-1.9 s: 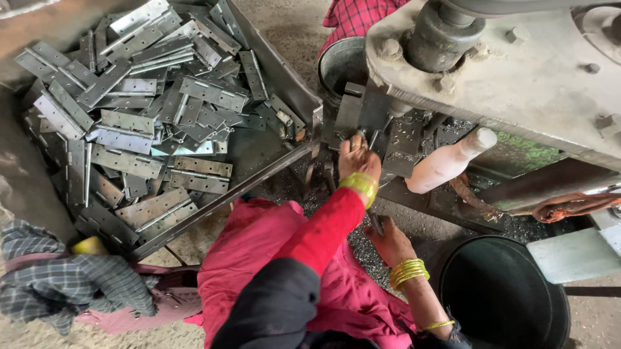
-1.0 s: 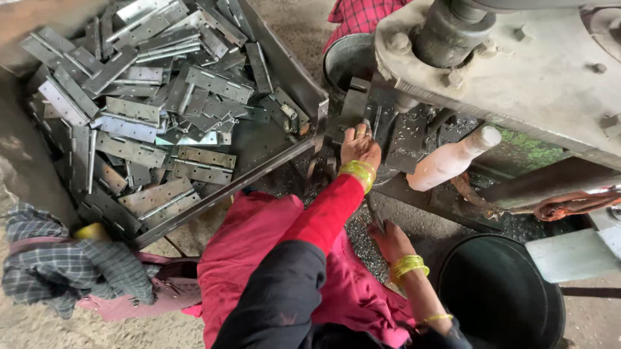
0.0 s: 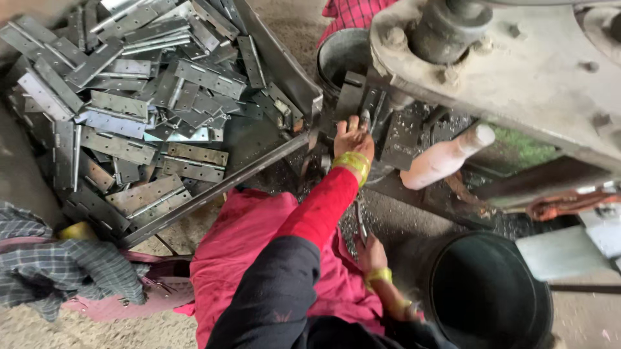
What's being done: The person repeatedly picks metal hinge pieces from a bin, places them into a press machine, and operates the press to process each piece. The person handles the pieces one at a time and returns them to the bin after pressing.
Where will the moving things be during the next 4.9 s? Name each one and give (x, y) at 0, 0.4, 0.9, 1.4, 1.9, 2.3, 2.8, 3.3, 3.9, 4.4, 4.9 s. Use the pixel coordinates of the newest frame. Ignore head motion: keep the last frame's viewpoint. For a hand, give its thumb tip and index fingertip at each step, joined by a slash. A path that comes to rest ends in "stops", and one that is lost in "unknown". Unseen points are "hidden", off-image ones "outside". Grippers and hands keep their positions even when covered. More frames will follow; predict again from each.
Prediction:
metal press lever: (358, 217) (361, 221) (363, 225) (360, 221) (374, 214) (374, 214) (374, 214) (374, 214) (373, 204) (360, 220) (361, 212)
steel hinge: hidden hidden hidden hidden hidden hidden (260, 74) (297, 123) (367, 146) (368, 138) (369, 122)
left hand: (362, 145)/(363, 138) (368, 136)/(365, 131) (370, 137)/(366, 132) (363, 130)/(362, 123) (365, 135)/(366, 117) (292, 140)/(288, 121) (266, 88)/(265, 86) (288, 141)/(285, 135) (362, 171)/(358, 158) (356, 156)/(355, 153) (358, 149)/(358, 144)
right hand: (358, 236)/(365, 241) (361, 240)/(368, 243) (360, 242)/(367, 249) (353, 244)/(361, 249) (388, 207)/(412, 200) (398, 209)/(426, 200) (402, 215)/(417, 202) (395, 208)/(403, 201) (375, 208)/(390, 197) (360, 233)/(369, 237) (360, 234)/(370, 238)

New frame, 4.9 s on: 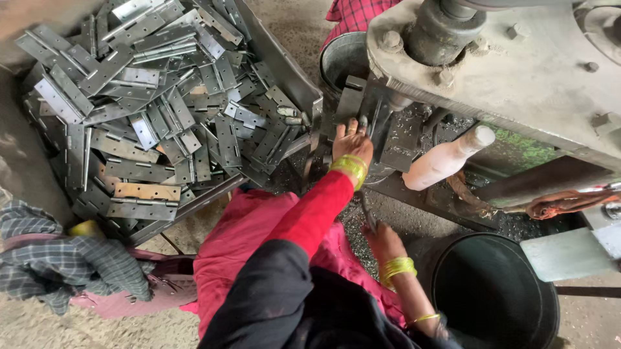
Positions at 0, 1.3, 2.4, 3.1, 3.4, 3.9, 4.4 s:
metal press lever: (366, 208) (382, 217) (365, 214) stops
steel hinge: (374, 118) (386, 168) (367, 131) (372, 122) (376, 121) (369, 121) (376, 103)
left hand: (362, 146)/(363, 140) (366, 163)/(372, 155) (358, 159)/(362, 134) (361, 155)/(359, 159) (369, 147)/(369, 137) (360, 155)/(362, 154) (359, 130)/(361, 123)
right hand: (364, 231)/(375, 235) (397, 202)/(424, 195) (362, 234)/(373, 237) (366, 230)/(377, 234) (363, 231)/(375, 237) (362, 232)/(372, 237) (362, 233)/(369, 235)

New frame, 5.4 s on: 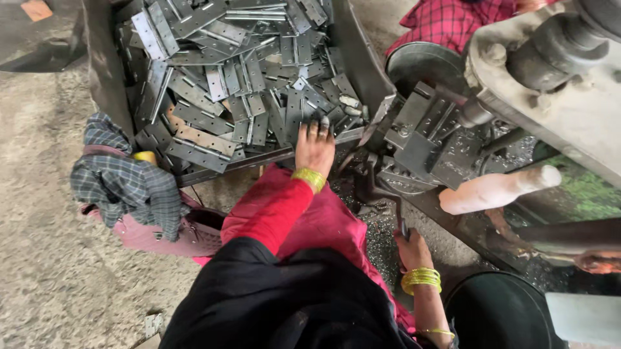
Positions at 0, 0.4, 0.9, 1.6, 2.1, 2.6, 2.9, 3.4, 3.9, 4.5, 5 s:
metal press lever: (399, 211) (399, 218) (402, 215) (394, 219) (400, 215) (395, 215) (387, 217) (402, 218) (403, 215) (395, 218) (390, 225)
steel hinge: (325, 121) (410, 153) (424, 143) (424, 138) (436, 128) (440, 116) (438, 111) (445, 147) (423, 145) (433, 128) (439, 119)
left hand: (328, 139)/(328, 129) (402, 166)/(405, 159) (408, 166)/(407, 161) (404, 166)/(405, 164) (417, 153)/(415, 150) (419, 141)/(418, 136) (419, 136)/(418, 130) (438, 165)/(452, 155) (410, 168)/(411, 158) (416, 155)/(413, 154) (424, 142)/(425, 136)
right hand: (396, 231)/(402, 241) (394, 232)/(402, 242) (397, 229)/(406, 232) (391, 236)/(398, 244) (392, 238)/(400, 243) (390, 237)/(396, 248) (382, 237)/(392, 245) (413, 218)/(443, 217) (399, 226)/(415, 219) (391, 238)/(400, 244) (383, 240)/(390, 247)

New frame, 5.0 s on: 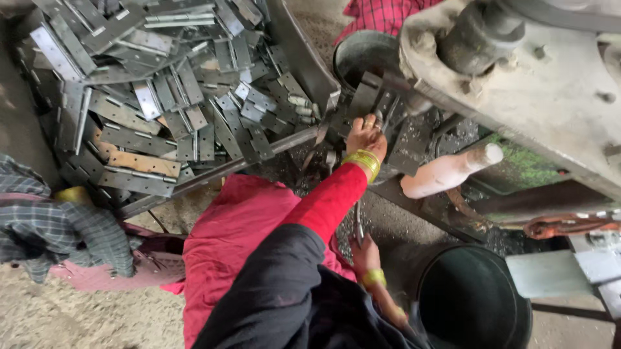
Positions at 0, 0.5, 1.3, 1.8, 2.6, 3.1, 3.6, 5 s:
metal press lever: (357, 218) (359, 216) (356, 208) (361, 216) (366, 209) (362, 218) (362, 220) (362, 214)
steel hinge: (386, 109) (392, 93) (383, 81) hidden hidden hidden hidden hidden
steel hinge: hidden (257, 96) (267, 104) (372, 137) (381, 130) (382, 123) (384, 120) (391, 105)
left hand: (376, 133)/(377, 127) (383, 119)/(381, 108) (273, 104)/(271, 108) (367, 159)/(367, 154) (373, 150)/(374, 135) (373, 147)/(372, 139) (370, 146)/(371, 133) (374, 136)/(376, 121)
right hand: (352, 235)/(361, 239) (354, 232)/(362, 235) (354, 233)/(365, 237) (355, 232)/(366, 236) (360, 231)/(370, 236) (360, 235)/(370, 238) (355, 237)/(362, 239) (361, 238)/(375, 237)

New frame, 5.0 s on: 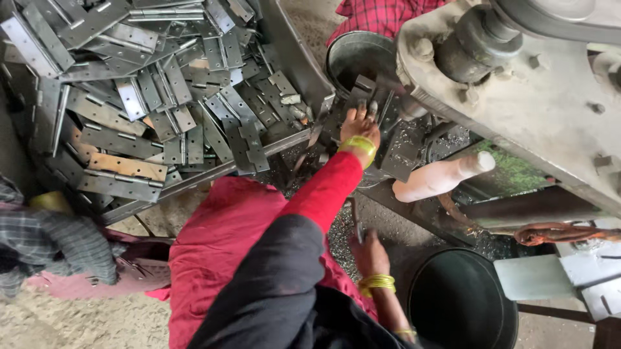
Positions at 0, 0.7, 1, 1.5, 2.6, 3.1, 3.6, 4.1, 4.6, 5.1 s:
steel hinge: (384, 105) (378, 158) (370, 136) (372, 133) (379, 112) (375, 101) (380, 100) stops
steel hinge: (247, 148) (247, 148) (247, 148) (247, 148) (247, 148) (247, 148) (274, 135) (352, 148) (367, 140) (369, 133)
left hand: (367, 136)/(370, 120) (373, 163)/(370, 161) (362, 157)/(359, 153) (361, 153)/(359, 149) (365, 147)/(363, 143) (365, 137)/(367, 125) (277, 142)/(278, 143) (350, 170)/(350, 158) (360, 164)/(358, 165) (357, 163)/(357, 160)
right hand: (353, 238)/(367, 237) (358, 220)/(372, 211) (355, 223)/(367, 214) (350, 233)/(356, 239) (347, 235)/(355, 241) (345, 233)/(352, 237) (351, 219)/(364, 224) (352, 220)/(366, 225) (353, 223)/(370, 224) (350, 236)/(357, 235)

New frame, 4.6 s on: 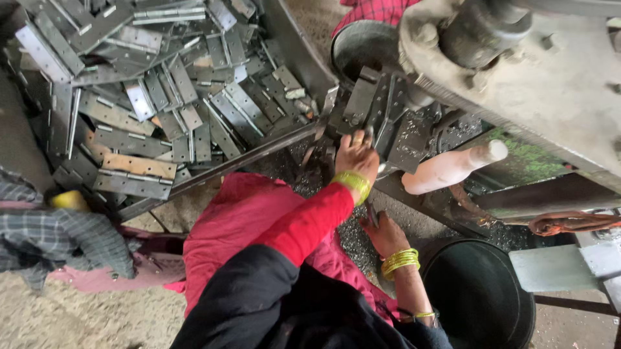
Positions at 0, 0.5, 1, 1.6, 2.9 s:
metal press lever: (370, 208) (363, 216) (367, 207) (363, 214) (381, 217)
steel hinge: (376, 138) (378, 131) (381, 122) (387, 108) (389, 140)
left hand: (369, 162)/(367, 163) (366, 161)/(366, 158) (371, 135)/(376, 134) (375, 130)/(374, 127) (405, 144)/(403, 139)
right hand: (363, 221)/(380, 223) (360, 235)/(368, 234) (365, 223)/(375, 223) (360, 231)/(368, 234) (380, 214)/(408, 206)

